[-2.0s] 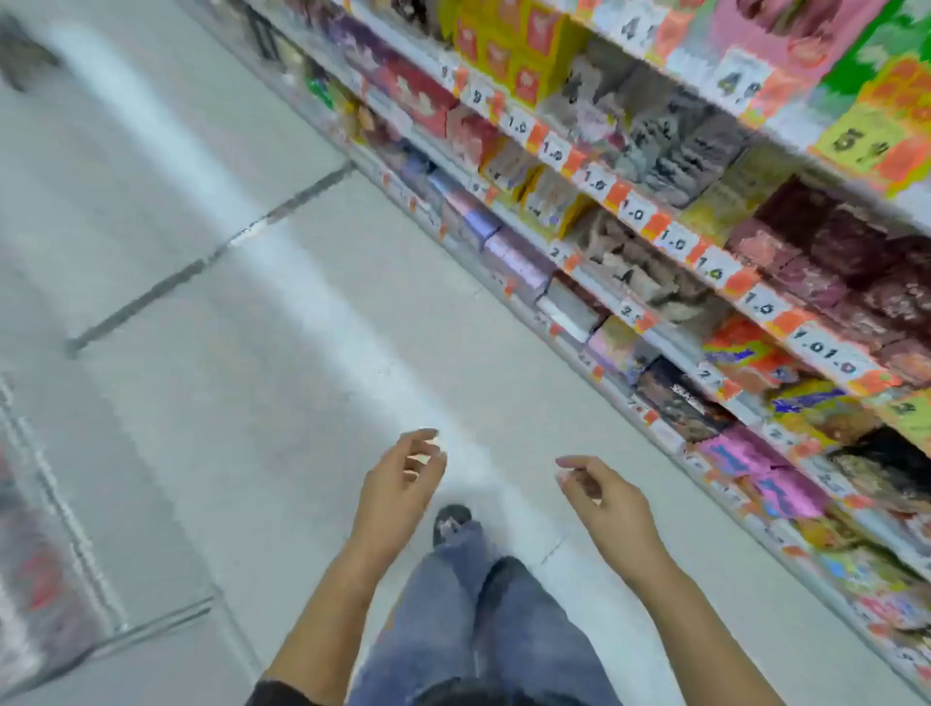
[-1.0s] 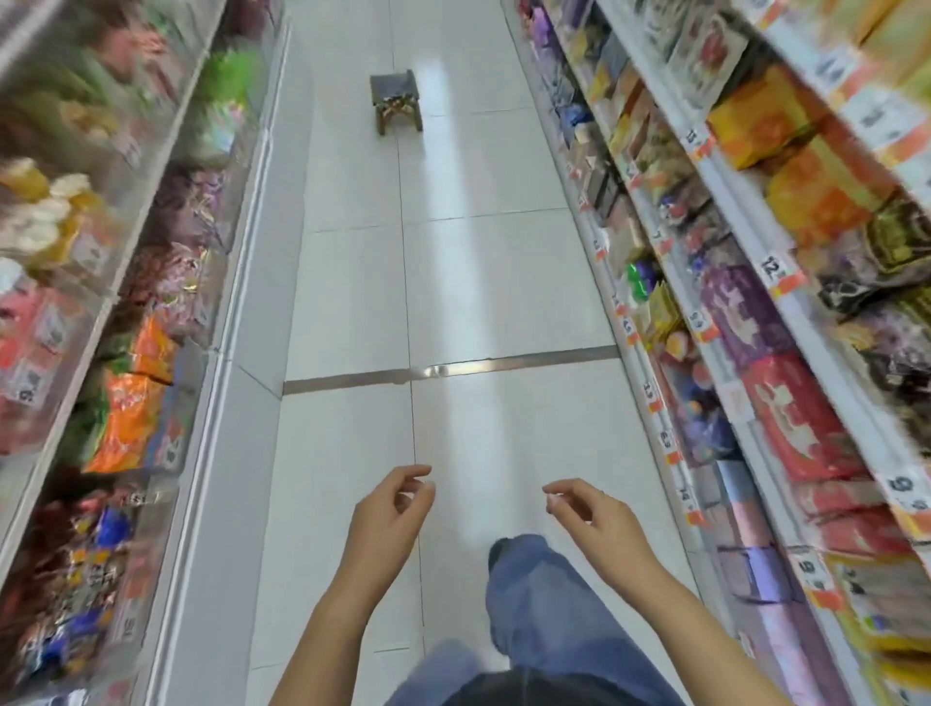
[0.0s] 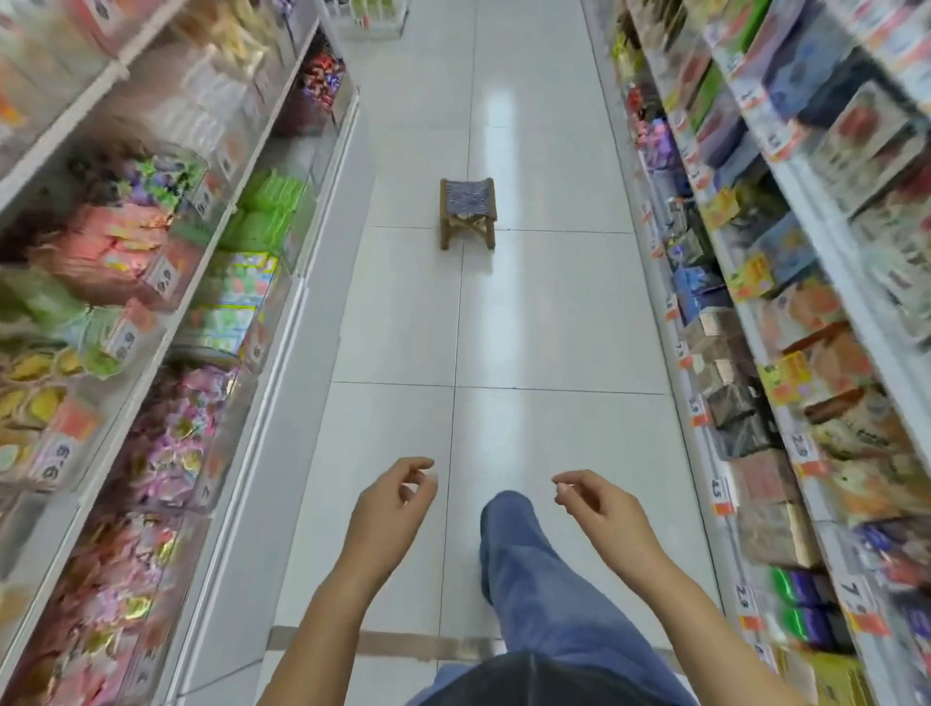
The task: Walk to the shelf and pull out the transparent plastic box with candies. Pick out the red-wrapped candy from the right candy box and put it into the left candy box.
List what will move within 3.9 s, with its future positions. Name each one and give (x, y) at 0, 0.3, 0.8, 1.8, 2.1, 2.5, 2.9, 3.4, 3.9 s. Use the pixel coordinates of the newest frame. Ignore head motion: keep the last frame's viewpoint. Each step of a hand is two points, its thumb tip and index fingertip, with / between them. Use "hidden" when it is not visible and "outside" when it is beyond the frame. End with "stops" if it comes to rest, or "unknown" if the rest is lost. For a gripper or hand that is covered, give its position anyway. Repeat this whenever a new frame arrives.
left hand: (432, 474)/(438, 463) (422, 313)/(425, 309) (396, 123)/(399, 125) (336, 8)/(337, 10) outside (327, 43)/(325, 45) (337, 98)/(333, 109) (343, 118)/(339, 112) (351, 118)/(350, 111)
right hand: (561, 490)/(551, 488) (509, 266)/(502, 268) (471, 119)/(465, 118) outside outside (345, 25)/(344, 30) (343, 92)/(340, 93) (342, 91)/(340, 93) (355, 90)/(352, 91)

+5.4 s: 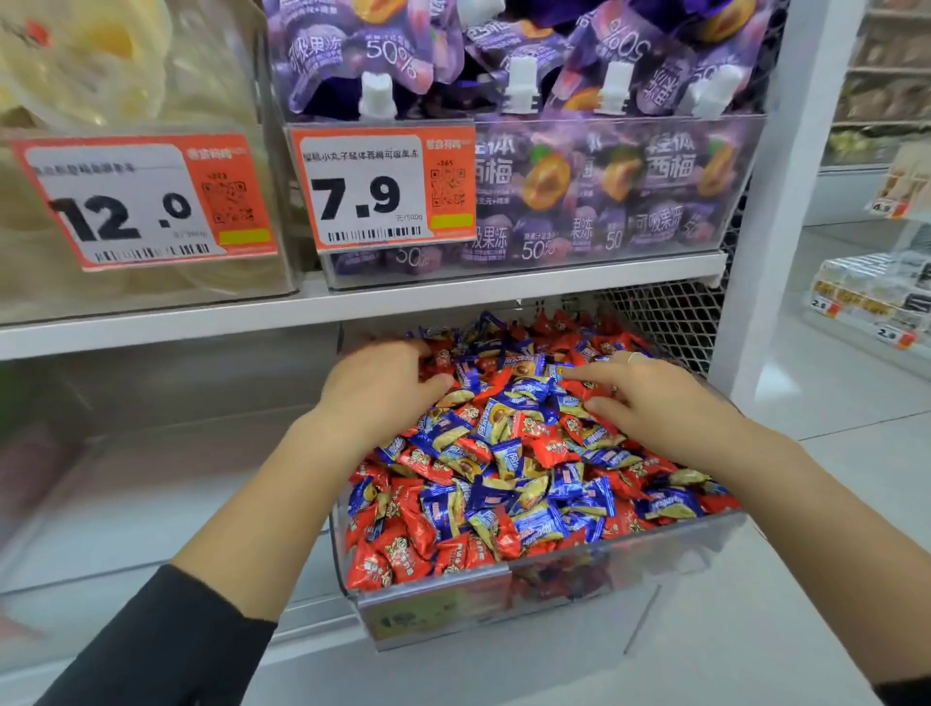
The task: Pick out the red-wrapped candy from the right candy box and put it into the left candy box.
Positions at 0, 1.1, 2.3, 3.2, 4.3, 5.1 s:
handful of red-wrapped candies: hidden (452, 385) (530, 406) (573, 445) (538, 436) (470, 366)
handful of red-wrapped candies: hidden (681, 411) (668, 447) (665, 458) (654, 455) (657, 444)
left hand: (454, 368)/(435, 343) (491, 377)/(466, 404) (530, 404)/(524, 382) (585, 458)/(598, 409) (545, 437)/(542, 392) (482, 374)/(473, 357)
right hand: (578, 390)/(551, 354) (656, 407)/(647, 416) (625, 449)/(642, 424) (626, 465)/(615, 397) (627, 465)/(674, 463) (614, 451)/(612, 420)

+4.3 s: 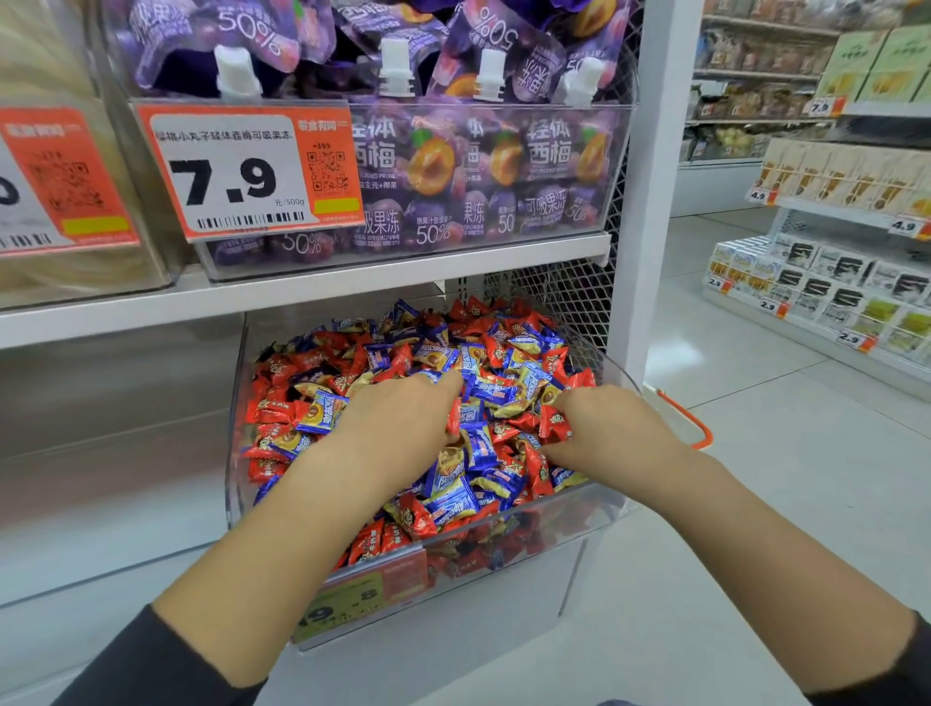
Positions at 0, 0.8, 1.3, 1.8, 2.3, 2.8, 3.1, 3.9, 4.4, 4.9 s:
handful of red-wrapped candies: (452, 418) (378, 354) (396, 360) (387, 359) (334, 378) (248, 387) outside (50, 565) stops
handful of red-wrapped candies: (554, 424) (554, 413) (558, 404) (556, 385) (497, 447) (480, 368) (115, 401) (60, 528) stops
left hand: (459, 418)/(456, 376) (392, 361)/(383, 345) (395, 362)/(381, 356) (390, 362)/(376, 353) (349, 385)/(334, 387) (267, 381)/(270, 380) (48, 423)/(43, 425) (139, 423)/(163, 399) (262, 426)/(227, 374) (321, 398)/(286, 377)
right hand: (537, 437)/(576, 431) (523, 425)/(520, 396) (528, 415)/(552, 408) (540, 390)/(533, 350) (464, 465)/(466, 412) (463, 350)/(459, 323) (130, 377)/(130, 341) (345, 409)/(326, 409) (309, 452)/(317, 418) (389, 419)/(371, 356)

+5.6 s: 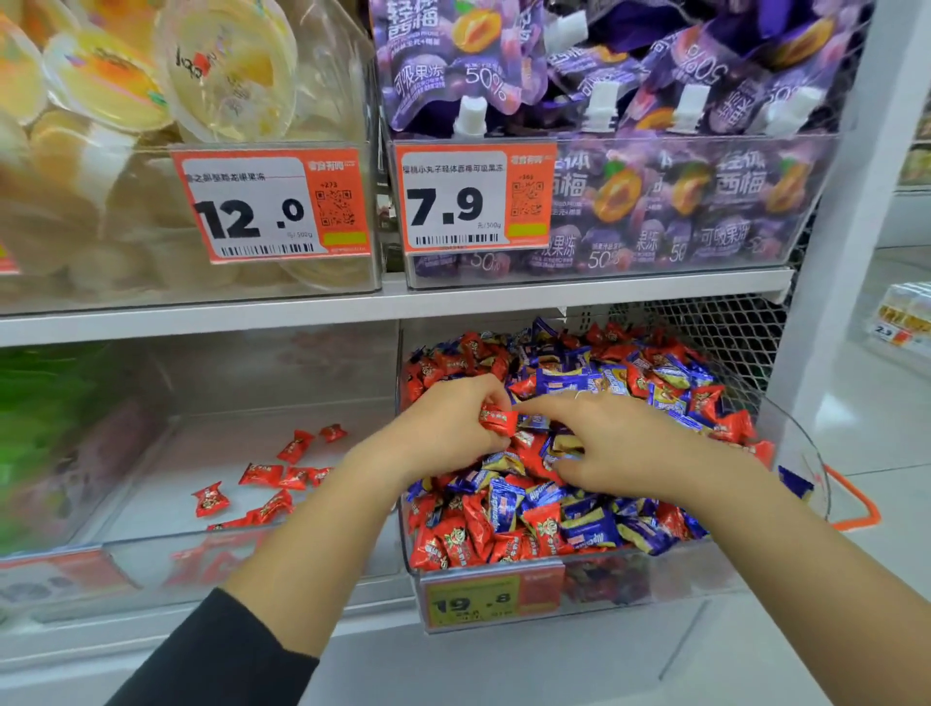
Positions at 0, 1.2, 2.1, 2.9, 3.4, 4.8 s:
handful of red-wrapped candies: (498, 418) (499, 404) (537, 389) (520, 406) (524, 471) (509, 403)
handful of red-wrapped candies: (541, 454) (595, 399) (569, 382) (624, 402) (579, 414) (561, 436)
left hand: (508, 437)/(511, 411) (519, 410)/(521, 408) (547, 399)/(541, 382) (543, 428)/(533, 424) (537, 489)/(538, 437) (509, 403)/(515, 402)
right hand: (550, 451)/(505, 395) (566, 391)/(566, 403) (548, 390)/(563, 382) (596, 414)/(619, 403) (545, 425)/(582, 419) (540, 454)/(548, 428)

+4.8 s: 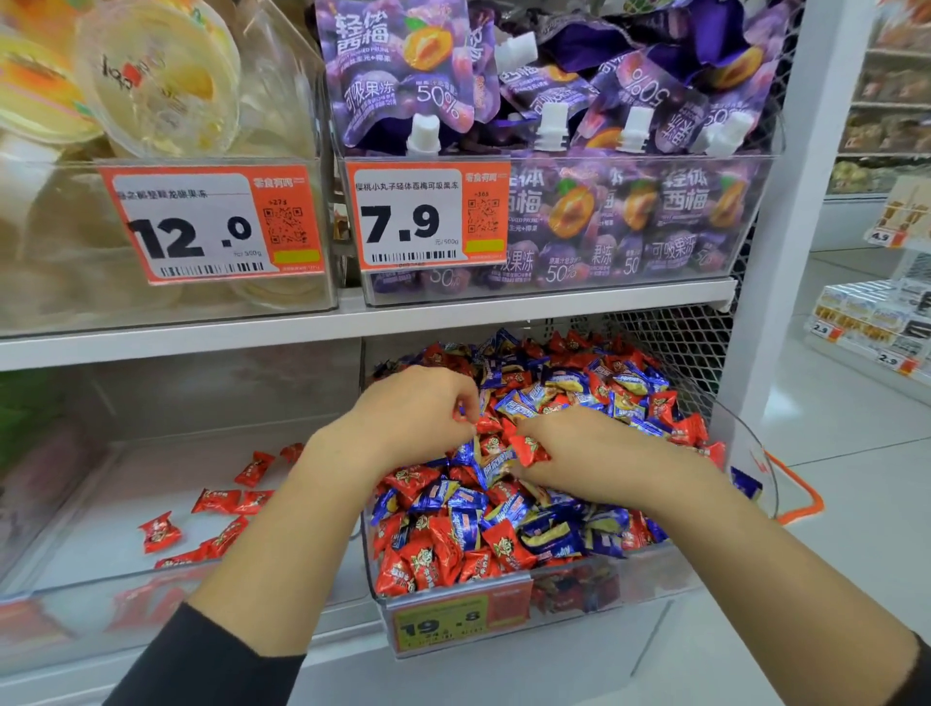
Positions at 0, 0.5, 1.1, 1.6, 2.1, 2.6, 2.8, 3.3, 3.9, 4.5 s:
handful of red-wrapped candies: (473, 418) (475, 443) (491, 438) (382, 401) (234, 421) (198, 527) (198, 527) hidden hidden hidden
handful of red-wrapped candies: (527, 447) (524, 445) (520, 437) (499, 385) (343, 430) (289, 513) (289, 513) hidden hidden hidden
handful of red-wrapped candies: hidden hidden hidden hidden hidden hidden hidden hidden (390, 470) (491, 427)
handful of red-wrapped candies: hidden hidden hidden hidden hidden hidden hidden (382, 401) (503, 413) (572, 416)
left hand: (474, 416)/(480, 415) (494, 464)/(472, 422) (501, 440)/(496, 436) (424, 407)/(435, 387) (310, 412)/(299, 401) (224, 411)/(236, 430) (293, 400)/(297, 414) (383, 434)/(385, 429) (378, 442)/(371, 455) (505, 430)/(498, 383)
right hand: (506, 467)/(513, 440) (499, 471)/(493, 406) (496, 455)/(490, 423) (471, 398)/(462, 380) (313, 444)/(299, 415) (292, 443)/(285, 405) (416, 426)/(406, 414) (370, 418)/(363, 384) (486, 424)/(482, 391) (575, 453)/(550, 384)

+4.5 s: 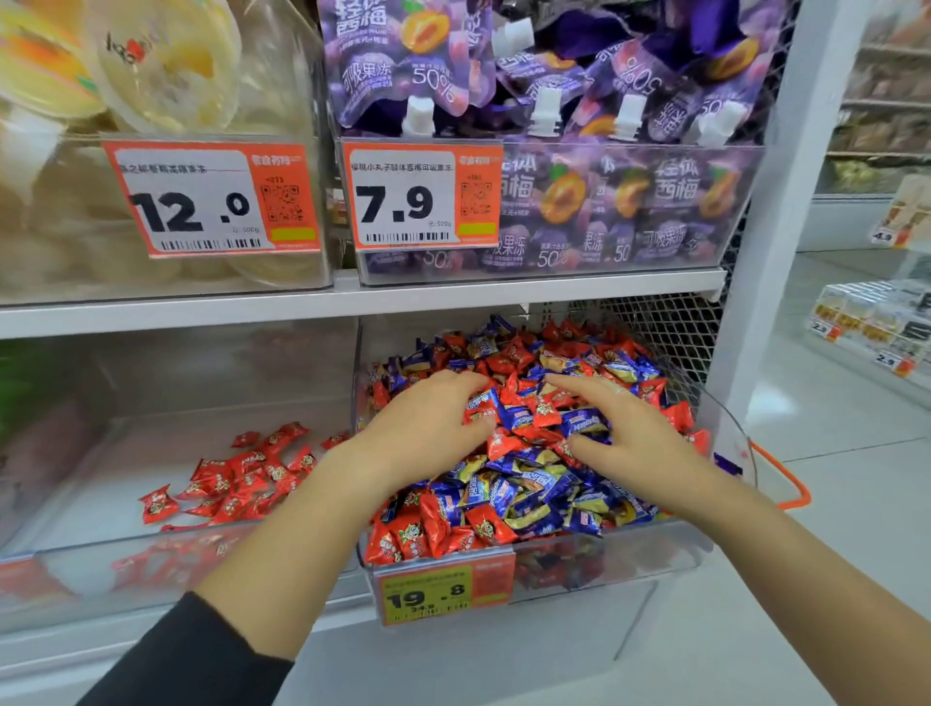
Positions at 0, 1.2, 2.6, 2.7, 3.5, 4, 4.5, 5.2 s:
handful of red-wrapped candies: (482, 409) (496, 426) (462, 373) (474, 381) (456, 374) (493, 385) (497, 384) (476, 383)
handful of red-wrapped candies: (560, 400) (563, 433) (528, 424) (525, 424) (547, 377) (565, 369) (578, 354) (505, 397)
left hand: (495, 412)/(490, 367) (507, 438)/(519, 425) (461, 372)/(457, 355) (474, 380)/(470, 365) (468, 384)/(449, 391) (502, 395)/(471, 367) (501, 389)/(479, 350) (490, 396)/(464, 383)
right hand: (562, 436)/(540, 369) (540, 436)/(552, 416) (502, 446)/(507, 395) (501, 447)/(497, 370) (522, 388)/(526, 376) (546, 380)/(539, 357) (565, 363)/(545, 350) (511, 397)/(480, 365)

